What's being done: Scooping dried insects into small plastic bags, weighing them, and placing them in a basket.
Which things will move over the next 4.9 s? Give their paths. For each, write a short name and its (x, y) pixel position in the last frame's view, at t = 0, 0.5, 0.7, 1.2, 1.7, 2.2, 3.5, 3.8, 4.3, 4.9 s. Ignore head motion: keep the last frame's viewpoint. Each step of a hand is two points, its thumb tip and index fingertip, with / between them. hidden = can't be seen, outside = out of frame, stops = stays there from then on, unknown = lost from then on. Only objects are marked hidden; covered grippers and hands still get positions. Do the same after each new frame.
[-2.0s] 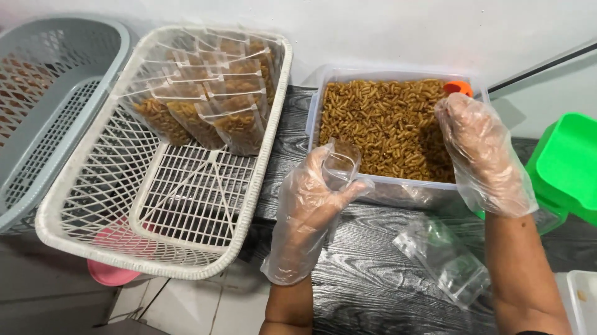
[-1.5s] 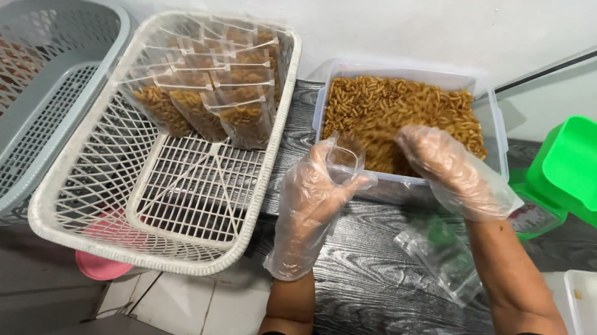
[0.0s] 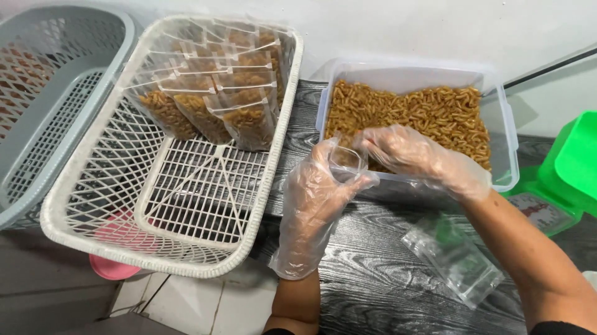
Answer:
orange plastic scoop: (445, 84) (462, 85) hidden hidden hidden (362, 125) hidden hidden hidden (385, 144)
left hand: (376, 177)/(334, 142) (379, 180)/(336, 130) (377, 184)/(334, 132) (378, 187)/(337, 143) (372, 177)/(337, 130) (371, 178)/(335, 138) (369, 177)/(334, 134) (369, 176)/(333, 135) (371, 178)/(336, 129) (372, 179)/(335, 130)
right hand: (364, 136)/(355, 145) (469, 95)/(476, 86) (450, 118)/(435, 125) (375, 141)/(386, 131) (435, 91)/(443, 94) (390, 132)/(386, 135) (459, 134)/(434, 143) (428, 146)/(403, 147) (438, 105)/(428, 108) (408, 159)/(393, 156)

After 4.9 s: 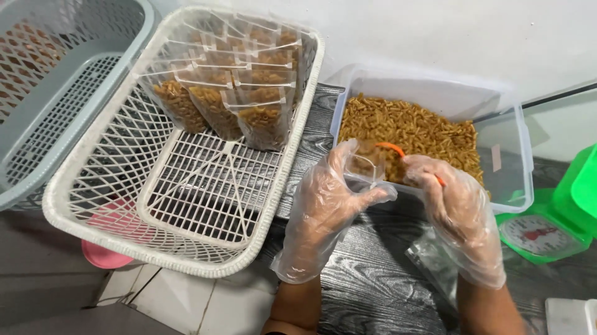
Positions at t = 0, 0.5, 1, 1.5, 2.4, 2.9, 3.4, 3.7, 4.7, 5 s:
orange plastic scoop: (403, 155) (412, 153) (423, 155) (438, 152) (419, 161) (430, 152) (432, 151) (418, 160) (422, 160) (437, 151)
small clear plastic pouch: (364, 167) (368, 163) (375, 174) (376, 166) stops
left hand: (391, 191)/(354, 138) (398, 188)/(352, 131) (407, 199)/(359, 144) (410, 185)/(360, 139) (409, 184)/(359, 139) (410, 182)/(360, 138) (413, 180)/(360, 137) (413, 179)/(372, 141) (410, 180)/(357, 137) (406, 181)/(359, 138)
right hand: (426, 173)/(410, 168) (440, 173)/(432, 171) (462, 160)/(459, 162) (485, 181)/(474, 184) (439, 174)/(427, 166) (466, 172)/(454, 176) (472, 176)/(460, 183) (460, 208)/(446, 215) (456, 170)/(446, 175) (479, 187)/(463, 190)

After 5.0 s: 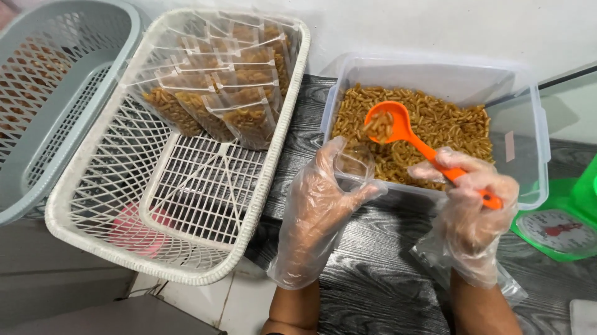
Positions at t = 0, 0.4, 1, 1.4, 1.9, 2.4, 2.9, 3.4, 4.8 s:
orange plastic scoop: (422, 148) (400, 162) (407, 159) (414, 158) (403, 161) (428, 141) (409, 161) (426, 154) (395, 153)
left hand: (382, 186)/(340, 137) (384, 183)/(350, 138) (380, 184)/(340, 137) (382, 185)/(339, 138) (387, 182)/(354, 141) (382, 185)/(344, 139) stops
right hand: (467, 187)/(452, 190) (446, 228)/(430, 229) (430, 176)/(421, 170) (454, 176)/(449, 170) (443, 222)/(431, 223) (452, 190)/(438, 185) (441, 177)/(428, 172) (477, 173)/(464, 166) (429, 170)/(417, 169)

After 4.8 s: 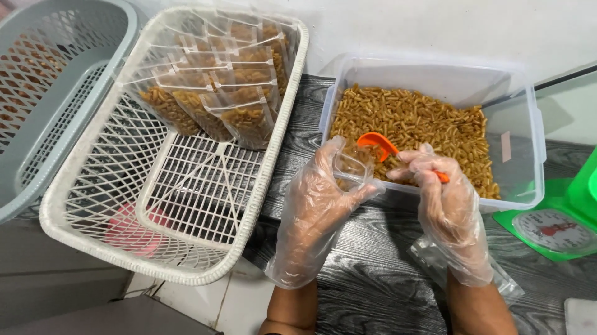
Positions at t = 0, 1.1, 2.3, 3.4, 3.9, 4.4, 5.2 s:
orange plastic scoop: (395, 153) (400, 163) (408, 155) (409, 159) (408, 160) (423, 145) (417, 155)
left hand: (382, 184)/(343, 138) (385, 181)/(355, 140) (382, 181)/(345, 138) (378, 181)/(339, 138) (380, 180)/(343, 136) (378, 182)/(341, 138) (378, 182)/(338, 138)
right hand: (428, 169)/(416, 168) (427, 227)/(419, 217) (469, 222)/(441, 219) (449, 166)/(444, 161) (462, 214)/(440, 229) (460, 197)/(431, 210) (459, 167)/(444, 178)

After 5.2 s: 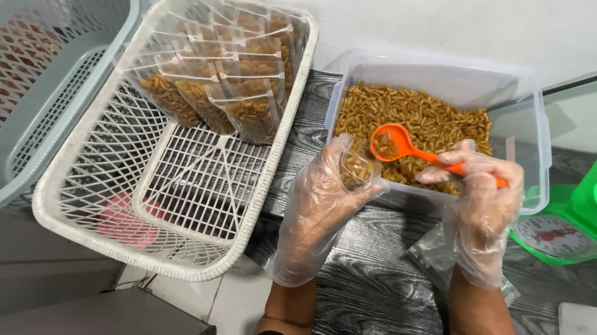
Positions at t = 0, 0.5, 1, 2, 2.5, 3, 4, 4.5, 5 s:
orange plastic scoop: (426, 156) (414, 167) (405, 165) (426, 162) (418, 166) (417, 160) (422, 169) (431, 175) (426, 169)
small clear plastic pouch: (358, 167) (359, 168) (359, 169) (358, 167) (359, 167) (361, 166) (364, 205) (406, 222) (387, 234)
left hand: (387, 182)/(346, 135) (390, 181)/(357, 137) (389, 182)/(355, 137) (388, 181)/(349, 136) (388, 180)/(351, 136) (385, 183)/(357, 137) (383, 239)/(383, 179) (432, 237)/(399, 181) (415, 251)/(359, 196)
right hand: (469, 170)/(452, 180) (461, 224)/(444, 243) (448, 203)/(413, 197) (469, 174)/(449, 186) (462, 229)/(446, 239) (454, 239)/(453, 244) (427, 191)/(426, 181) (449, 230)/(451, 207) (405, 247)/(410, 245)

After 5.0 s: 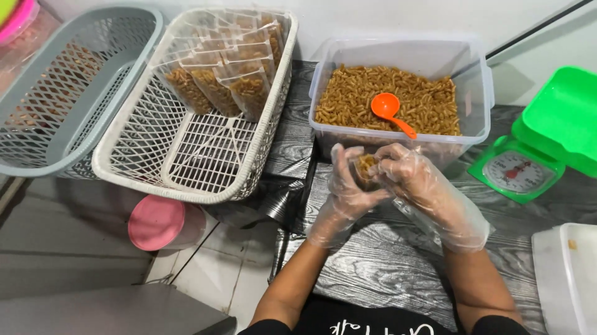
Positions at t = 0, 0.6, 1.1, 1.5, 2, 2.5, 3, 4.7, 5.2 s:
small clear plastic pouch: (366, 171) (373, 178) (373, 183) (382, 181) outside outside (573, 129) hidden (389, 208)
left hand: (391, 186)/(341, 143) (385, 205)/(371, 170) (394, 207)/(385, 172) (383, 207)/(377, 186) (385, 201)/(387, 192) (384, 207)/(386, 195) (384, 207)/(387, 195) (394, 218)/(390, 182) (400, 239)/(405, 208)
right hand: (380, 178)/(382, 175) (391, 184)/(393, 181) (389, 184)/(393, 179) (400, 183)/(402, 182) outside outside (557, 151)/outside unknown

